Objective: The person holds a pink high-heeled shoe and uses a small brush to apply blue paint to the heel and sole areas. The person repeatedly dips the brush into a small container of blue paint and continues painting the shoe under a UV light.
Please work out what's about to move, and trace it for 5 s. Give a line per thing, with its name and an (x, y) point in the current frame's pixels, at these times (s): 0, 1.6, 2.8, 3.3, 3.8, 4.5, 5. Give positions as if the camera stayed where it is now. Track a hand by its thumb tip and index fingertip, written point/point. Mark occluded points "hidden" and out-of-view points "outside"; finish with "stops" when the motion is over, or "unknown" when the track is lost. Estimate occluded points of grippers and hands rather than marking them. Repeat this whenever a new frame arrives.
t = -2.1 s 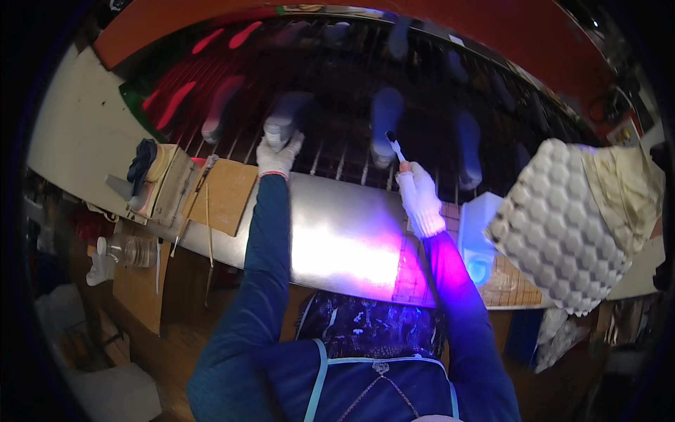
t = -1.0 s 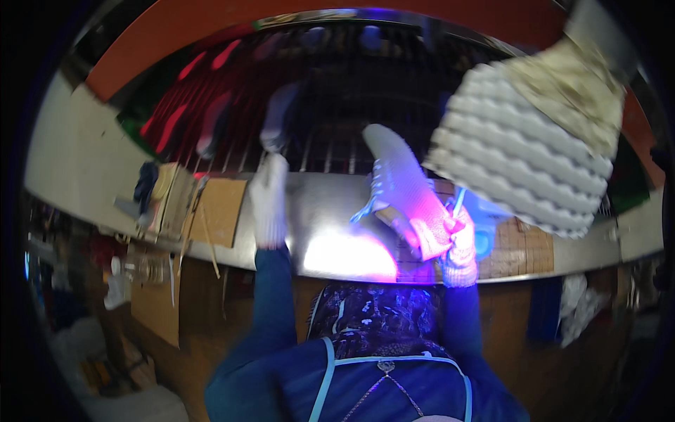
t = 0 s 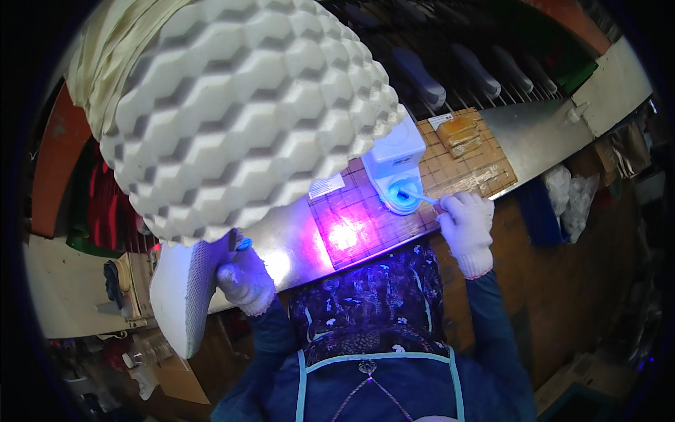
light knit lace-up shoe: (188, 287) (321, 243) (317, 246) (310, 241) (314, 230) (332, 230) (330, 215)
small white brush with red handle: (422, 198) (366, 196) (376, 184) (369, 199) (414, 187) (400, 154) (375, 177)
left hand: (223, 273)/(215, 232) (315, 227)/(315, 218) (311, 227)/(315, 214) (301, 215)/(298, 197) (297, 202)/(294, 191) (307, 194)/(300, 181) (299, 188)/(289, 181)
right hand: (440, 212)/(442, 205) (373, 210)/(372, 202) (400, 188)/(401, 180) (400, 198)/(402, 187) (398, 183)/(407, 178) (395, 157)/(388, 146) (387, 192)/(383, 189)

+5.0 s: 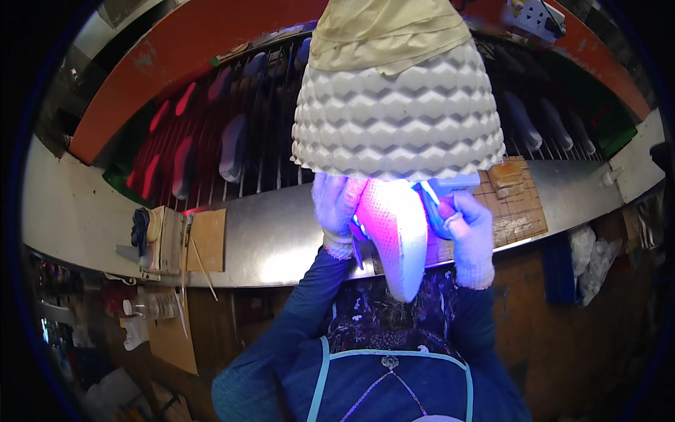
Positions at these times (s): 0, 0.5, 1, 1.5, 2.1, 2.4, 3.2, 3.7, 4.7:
light knit lace-up shoe: (395, 219) (384, 209) (376, 213) (367, 209) (367, 199) (367, 199) (382, 177) (393, 179) (389, 178)
small white brush with red handle: (435, 197) (427, 240) (420, 216) (420, 225) (421, 238) (424, 220) (443, 205) (446, 171) (449, 177)
left hand: (367, 191)/(362, 182) (352, 185)/(348, 185) (352, 193)/(359, 183) (344, 183)/(348, 179) (337, 180)/(339, 171) (340, 180)/(343, 163) (352, 182)/(346, 156) (385, 228)/(361, 202) (370, 216)/(354, 185)
right hand: (441, 213)/(439, 210) (430, 260)/(431, 255) (437, 238)/(444, 233) (434, 240)/(441, 237) (430, 256)/(432, 251) (435, 243)/(440, 234) (448, 224)/(455, 223) (452, 197)/(459, 192) (458, 196)/(464, 195)

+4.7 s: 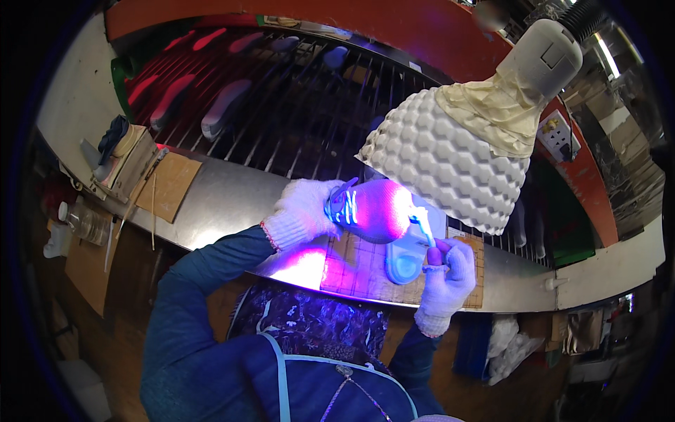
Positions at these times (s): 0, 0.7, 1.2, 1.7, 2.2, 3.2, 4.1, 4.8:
light knit lace-up shoe: (371, 209) (366, 250) (302, 264) (318, 273) (344, 267) (352, 260) (355, 253) (351, 237)
small white brush with red handle: (427, 231) (420, 264) (420, 277) (410, 282) (392, 262) (424, 262) (410, 240) (390, 252)
left hand: (340, 235)/(337, 201) (346, 291)/(359, 267) (315, 242)/(321, 223) (309, 223)/(323, 231) (340, 248)/(339, 228) (344, 263)/(347, 226) (363, 215)/(367, 230) (357, 205)/(369, 196)
right hand: (428, 250)/(434, 251) (422, 279)/(426, 274) (427, 293)/(429, 291) (412, 289)/(413, 289) (390, 281)/(400, 279) (419, 259)/(426, 245) (414, 252)/(425, 250) (397, 263)/(407, 258)

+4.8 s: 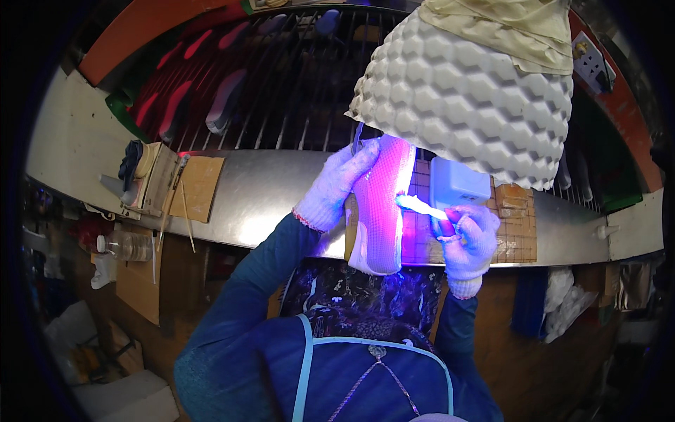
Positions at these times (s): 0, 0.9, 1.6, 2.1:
light knit lace-up shoe: (381, 203) (381, 210) (365, 198) (372, 198)
small white brush with red handle: (429, 211) (424, 180) (423, 233) (423, 206)
left hand: (379, 167)/(394, 154) (357, 162)/(383, 161) (348, 168)/(348, 158) (362, 171)/(360, 161)
right hand: (438, 223)/(448, 216) (431, 204)/(431, 199) (432, 252)/(444, 257) (431, 230)/(439, 224)

